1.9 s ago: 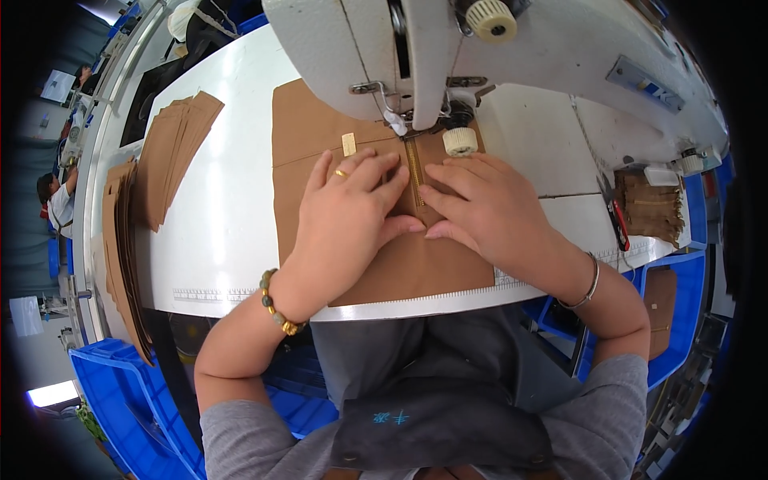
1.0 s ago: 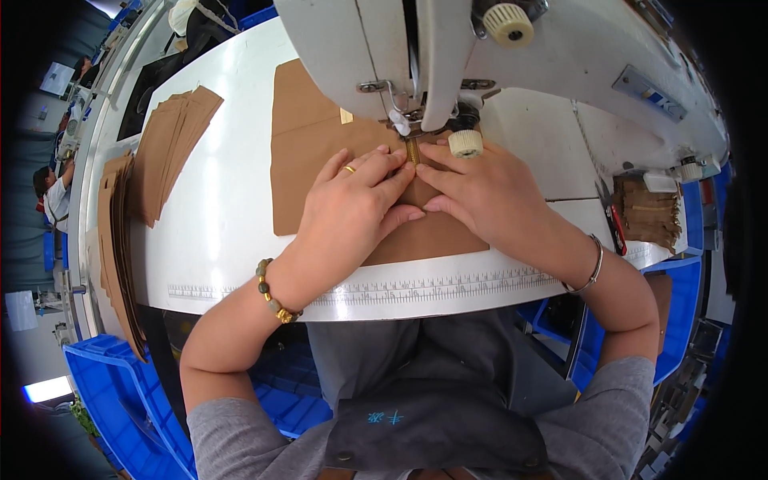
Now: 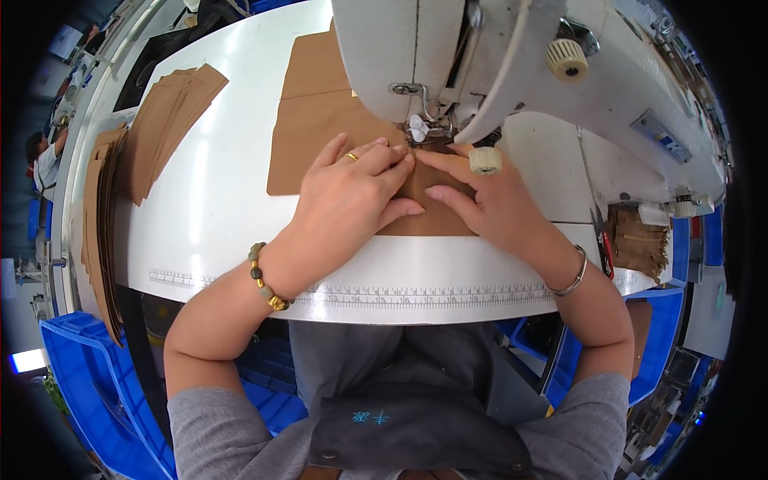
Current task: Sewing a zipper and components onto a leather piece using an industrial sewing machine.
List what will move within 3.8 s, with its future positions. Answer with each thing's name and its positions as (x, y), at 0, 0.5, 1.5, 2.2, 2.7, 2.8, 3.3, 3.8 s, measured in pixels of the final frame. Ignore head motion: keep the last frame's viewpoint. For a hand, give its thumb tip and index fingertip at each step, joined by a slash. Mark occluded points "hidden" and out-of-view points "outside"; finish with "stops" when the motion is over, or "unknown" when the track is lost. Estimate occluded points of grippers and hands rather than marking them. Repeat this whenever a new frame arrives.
right hand: (435, 196)/(432, 167) (430, 198)/(432, 162) (429, 192)/(431, 157) (442, 195)/(451, 166) (711, 192)/(710, 189) (702, 199)/(705, 192) (722, 202)/(714, 188) unknown

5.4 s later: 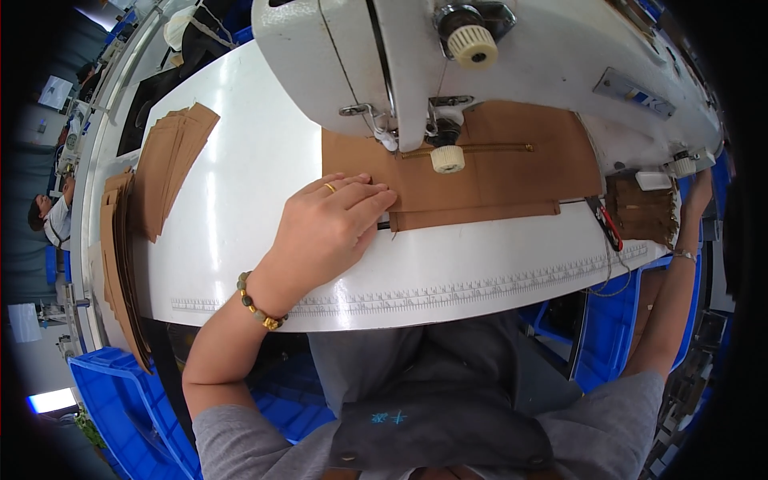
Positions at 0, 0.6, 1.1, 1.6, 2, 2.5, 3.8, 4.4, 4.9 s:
brown leather panel with brass zipper: (474, 162) (475, 159) (495, 165) (490, 172) (443, 166) (435, 158) (419, 160) (430, 160) (429, 160)
left hand: (361, 209)/(386, 198) (413, 194)/(431, 155) (435, 193)/(449, 165) (405, 220)/(427, 184) (370, 205)/(397, 175) (365, 239)/(362, 218) (339, 101)/(332, 80) (396, 216)/(392, 170) (401, 209)/(395, 165)
right hand: (707, 154)/(710, 145) (713, 150)/(711, 142) (577, 295)/(577, 261) (522, 172)/(522, 148) (508, 272)/(506, 220) (444, 200)/(428, 172) (430, 218)/(426, 173) (430, 240)/(425, 166) (447, 246)/(429, 156)

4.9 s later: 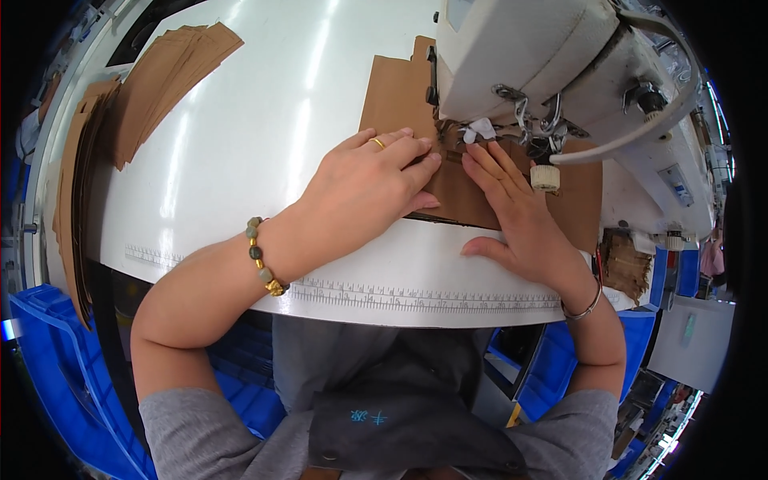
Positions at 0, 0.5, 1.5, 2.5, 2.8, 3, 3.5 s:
brown leather panel with brass zipper: (468, 162) (476, 164) (482, 164) (477, 162) (476, 170) (501, 164) (498, 161)
left hand: (425, 202)/(433, 156) (433, 197)/(437, 156) (444, 194)/(437, 159) (434, 197)/(438, 155) (426, 200)/(428, 157) (420, 201)/(420, 159) (422, 192)/(417, 155)
right hand: (458, 252)/(466, 158) (725, 231)/(720, 208) (714, 222)/(713, 223) (702, 263)/(703, 253) (493, 208)/(501, 190) (447, 197)/(456, 166) (442, 195)/(450, 156)

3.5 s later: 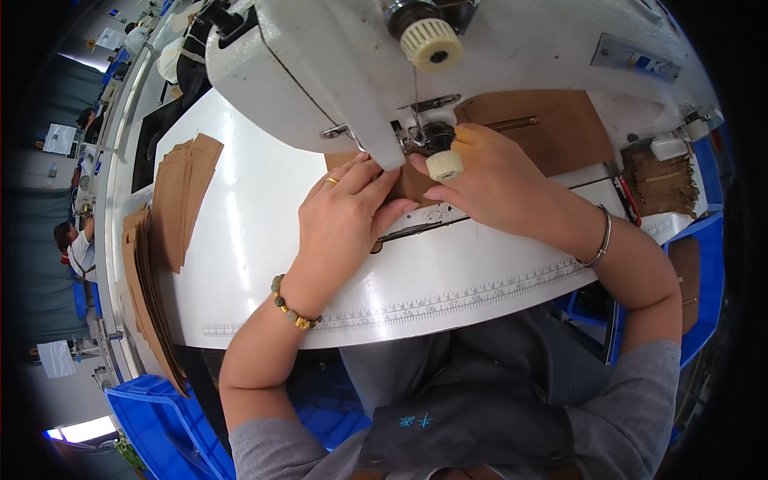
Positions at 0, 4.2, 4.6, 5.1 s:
brown leather panel with brass zipper: (468, 142) (466, 251) stops
left hand: (409, 206)/(391, 175) (404, 239)/(390, 183) (420, 249)/(402, 187) (421, 247)/(404, 183)
right hand: (430, 200)/(420, 161) (432, 237)/(423, 181) (439, 238)/(428, 179) (443, 241)/(436, 188)

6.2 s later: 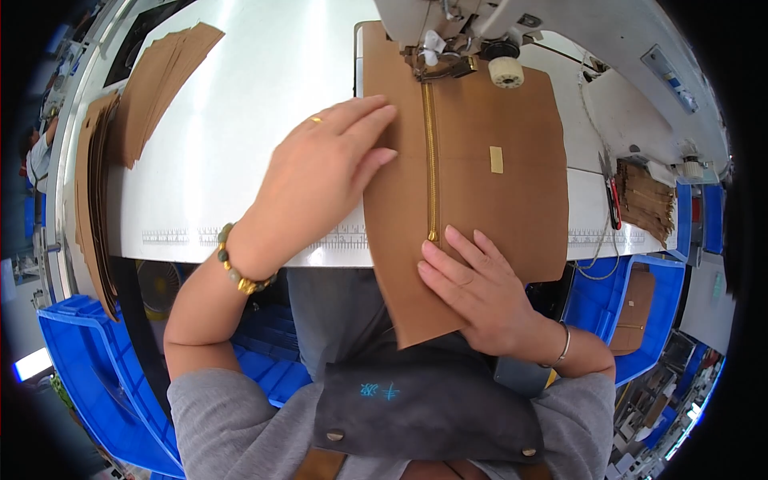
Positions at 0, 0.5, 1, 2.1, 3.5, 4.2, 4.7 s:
brown leather panel with brass zipper: (466, 174) (464, 167) (476, 165) (495, 156) (464, 177) (465, 175) (463, 153)
left hand: (381, 158)/(387, 118) (400, 261)/(409, 241) (428, 270)/(426, 250) (434, 273)/(426, 250) (404, 254)/(414, 173) (414, 259)/(419, 166) (411, 226)/(418, 132)

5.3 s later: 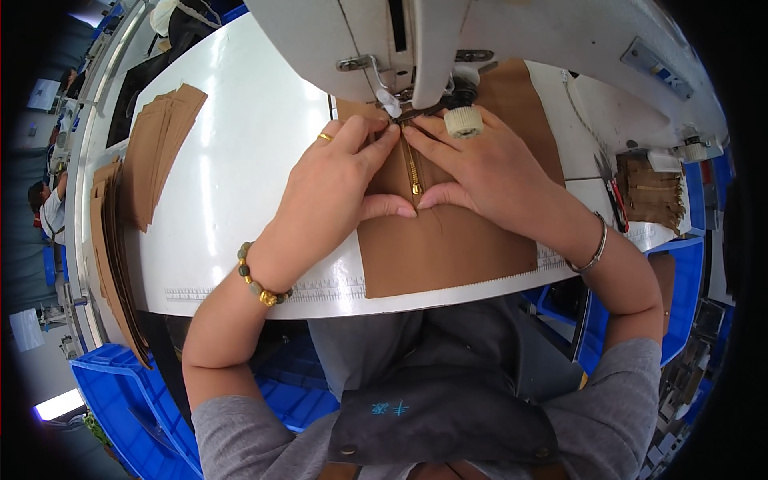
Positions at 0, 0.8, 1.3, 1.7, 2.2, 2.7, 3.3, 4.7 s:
brown leather panel with brass zipper: (444, 162) (447, 164) (441, 147) (437, 131) (432, 126) (430, 122) (429, 121) (430, 116)
left hand: (406, 215)/(393, 131) (409, 242)/(399, 175) (408, 223)/(400, 156) (407, 195)/(393, 136) (409, 199)/(396, 145) (409, 198)/(394, 141) (410, 206)/(400, 143) (415, 189)/(396, 128)
right hand: (423, 203)/(414, 140) (432, 228)/(424, 183) (429, 203)/(422, 160) (426, 178)/(428, 147) (428, 184)/(422, 144) (433, 166)/(423, 131) (425, 187)/(413, 137) (426, 173)/(419, 130)

